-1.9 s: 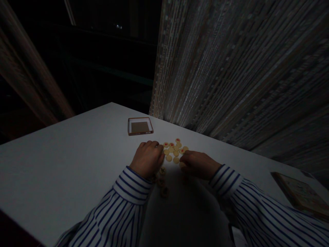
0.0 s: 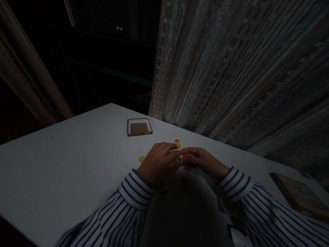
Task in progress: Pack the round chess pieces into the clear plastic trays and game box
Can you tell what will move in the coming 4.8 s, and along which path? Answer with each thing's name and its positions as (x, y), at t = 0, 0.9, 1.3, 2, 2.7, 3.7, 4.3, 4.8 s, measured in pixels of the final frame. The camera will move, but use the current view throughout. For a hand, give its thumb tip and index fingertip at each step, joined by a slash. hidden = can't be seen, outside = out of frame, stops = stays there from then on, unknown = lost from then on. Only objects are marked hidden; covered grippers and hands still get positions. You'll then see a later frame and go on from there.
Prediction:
round wooden chess piece with black character: (180, 158) (176, 162) (174, 165) hidden hidden hidden hidden (171, 170)
left hand: (179, 161)/(182, 153) (175, 166)/(178, 160) (174, 168)/(176, 163) (172, 169)/(169, 168) (174, 174)/(170, 169) (177, 164)/(175, 157) (174, 161)/(172, 154) (154, 147)/(152, 144)
right hand: (182, 158)/(177, 156) (188, 155)/(185, 154) (188, 157)/(185, 156) (186, 162)/(183, 158) (185, 162)/(184, 160) (187, 155)/(183, 153) (187, 159)/(183, 154) (191, 166)/(188, 161)

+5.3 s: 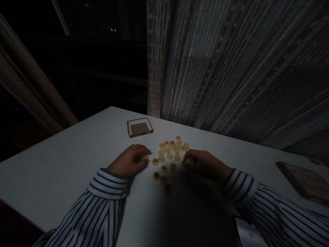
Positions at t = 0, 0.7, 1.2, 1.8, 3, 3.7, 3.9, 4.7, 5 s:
round wooden chess piece with red character: (146, 158) (144, 160) (145, 159) (150, 151) (150, 152) (157, 156) stops
left hand: (147, 159)/(151, 152) (146, 162)/(150, 156) (146, 161)/(150, 156) (151, 153)/(151, 149) (150, 148)/(153, 148) (156, 154)/(157, 153) (157, 154)/(156, 155) (161, 161)/(159, 155) (160, 160)/(159, 155)
right hand: (187, 165)/(185, 162) (184, 169)/(182, 164) (184, 167)/(182, 163) (183, 163)/(181, 159) (179, 160)/(177, 161) (158, 161)/(156, 157) (158, 160)/(157, 157) (161, 155)/(160, 158) (163, 155)/(156, 157)

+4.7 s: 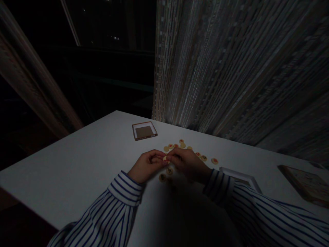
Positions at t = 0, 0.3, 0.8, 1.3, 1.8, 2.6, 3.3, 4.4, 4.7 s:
round wooden chess piece with red character: (165, 158) (166, 159) (164, 158) (167, 161) (171, 161) (199, 170) (226, 177) (247, 178) (248, 179)
left hand: (169, 163)/(166, 158) (168, 162)/(166, 157) (167, 160)/(165, 155) (168, 159)/(168, 157) (171, 163)/(170, 155) (201, 173)/(196, 162) (229, 179)/(222, 170) (250, 179)/(240, 173) (248, 180)/(243, 175)
right hand: (169, 157)/(167, 160) (171, 157)/(164, 159) (173, 161)/(164, 160) (182, 165)/(174, 162) (201, 163)/(191, 158) (220, 176)/(207, 169) (238, 187)/(225, 170) (249, 186)/(239, 173) (250, 186)/(241, 175)

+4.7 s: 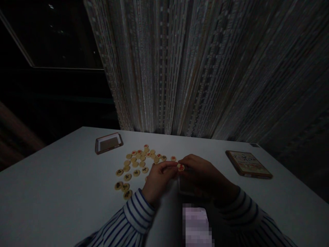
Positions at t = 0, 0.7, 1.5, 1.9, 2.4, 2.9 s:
left hand: (179, 169)/(179, 166) (180, 175)/(181, 171) (177, 176)/(179, 174) (177, 180)/(179, 177) (178, 182)/(179, 178) (177, 182)/(179, 178)
right hand: (181, 173)/(177, 165) (182, 175)/(179, 174) (188, 179)/(186, 178) (192, 184)/(190, 186) (190, 187)/(189, 189) (188, 189)/(183, 188)

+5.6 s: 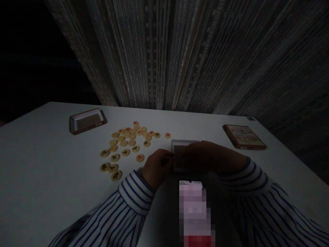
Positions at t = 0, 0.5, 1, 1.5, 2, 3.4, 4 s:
left hand: (172, 160)/(173, 155) (167, 153)/(170, 151) (167, 152)/(170, 151) (168, 154)/(169, 153) (162, 150)/(165, 147) (118, 133)/(121, 132) (117, 139)/(121, 136)

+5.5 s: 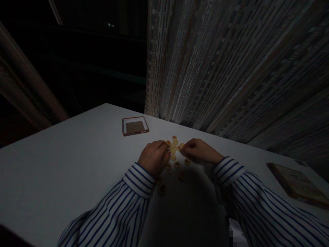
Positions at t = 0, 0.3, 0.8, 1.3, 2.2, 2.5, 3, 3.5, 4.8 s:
round wooden chess piece with black character: (181, 146) (179, 146) (175, 150) (174, 151) (175, 152) (179, 152) (179, 154) stops
left hand: (169, 153)/(170, 148) (172, 155)/(173, 147) (176, 157)/(175, 148) (175, 156)/(175, 148) (174, 156)/(175, 149) (169, 154)/(170, 143) (169, 152)/(168, 143) stops
right hand: (182, 149)/(183, 152) (180, 148)/(179, 151) (178, 150)/(179, 156) (177, 151)/(177, 155) (177, 151)/(175, 151) (182, 151)/(177, 151) (183, 153)/(177, 153) (181, 154)/(179, 154) (194, 156)/(186, 155)

